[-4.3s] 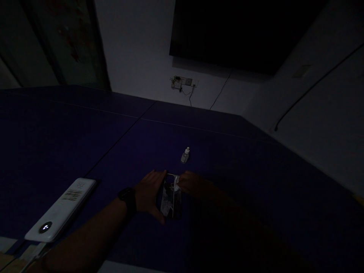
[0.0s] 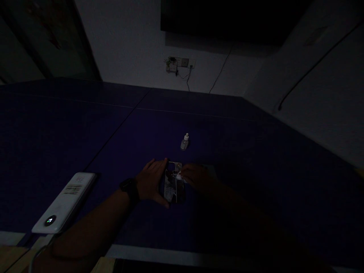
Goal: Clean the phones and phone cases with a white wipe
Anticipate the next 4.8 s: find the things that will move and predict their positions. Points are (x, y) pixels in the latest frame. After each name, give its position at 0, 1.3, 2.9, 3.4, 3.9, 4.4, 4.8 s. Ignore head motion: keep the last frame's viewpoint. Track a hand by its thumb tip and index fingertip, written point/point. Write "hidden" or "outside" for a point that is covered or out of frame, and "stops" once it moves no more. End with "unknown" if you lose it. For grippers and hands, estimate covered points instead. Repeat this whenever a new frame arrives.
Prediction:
white wipe: (179, 175) (174, 181) hidden (166, 175) (169, 177) (171, 181) (165, 181)

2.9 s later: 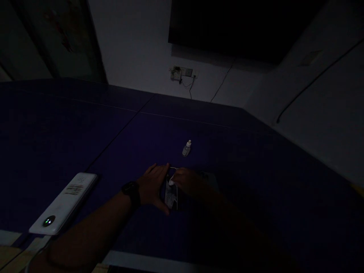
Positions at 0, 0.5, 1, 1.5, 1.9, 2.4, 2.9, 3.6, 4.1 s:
white wipe: hidden (167, 180) (170, 183) (171, 186) (166, 186) (165, 187) (164, 188) (170, 181) (179, 181)

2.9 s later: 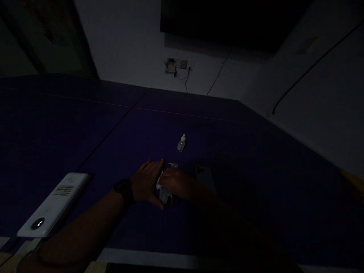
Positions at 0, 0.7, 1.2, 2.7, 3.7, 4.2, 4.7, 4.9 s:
white wipe: (159, 184) (165, 176) (175, 176) (172, 181) (174, 176) (173, 176) stops
right hand: (160, 184)/(160, 188) (166, 179)/(165, 183) (176, 178)/(174, 181) (173, 182)/(172, 185) (176, 178)/(174, 181) (176, 177)/(172, 180) (176, 175)/(173, 179) (175, 178)/(171, 182)

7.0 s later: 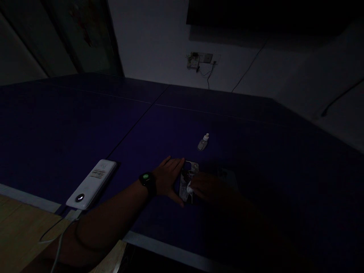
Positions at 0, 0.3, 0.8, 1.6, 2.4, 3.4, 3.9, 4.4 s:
white wipe: (189, 187) (194, 186) (185, 187) (185, 189) (181, 189) (192, 184) (186, 184) (181, 193)
right hand: (195, 188)/(192, 191) (198, 186)/(195, 189) (187, 188)/(186, 192) (187, 189)/(186, 194) (184, 189)/(184, 193) (191, 186)/(189, 190) (187, 187)/(186, 190) (183, 196)/(184, 199)

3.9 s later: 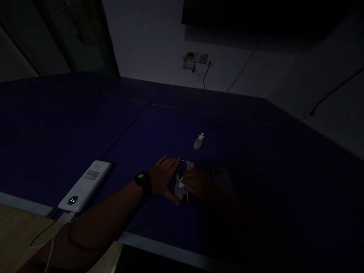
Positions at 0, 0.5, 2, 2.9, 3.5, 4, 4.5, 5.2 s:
white wipe: (181, 183) (177, 192) (195, 191) (193, 197) (188, 198) (193, 189) (189, 190) (189, 188)
right hand: (183, 186)/(182, 189) (179, 195)/(180, 198) (196, 194)/(193, 199) (192, 199)/(190, 203) (191, 200)/(187, 204) (194, 191)/(190, 195) (192, 190)/(189, 193) (190, 187)/(189, 191)

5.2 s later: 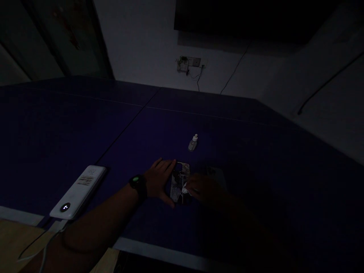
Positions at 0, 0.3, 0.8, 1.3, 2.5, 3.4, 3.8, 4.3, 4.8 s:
white wipe: (185, 189) (188, 177) (185, 176) (182, 182) (184, 169) (186, 173) (172, 175) (174, 179) (181, 178)
right hand: (186, 188)/(184, 192) (189, 180)/(186, 183) (188, 179)/(184, 182) (185, 182)/(181, 185) (185, 169)/(184, 173) (186, 174)/(184, 178) (173, 177)/(172, 180) (176, 179)/(175, 183) (184, 179)/(182, 182)

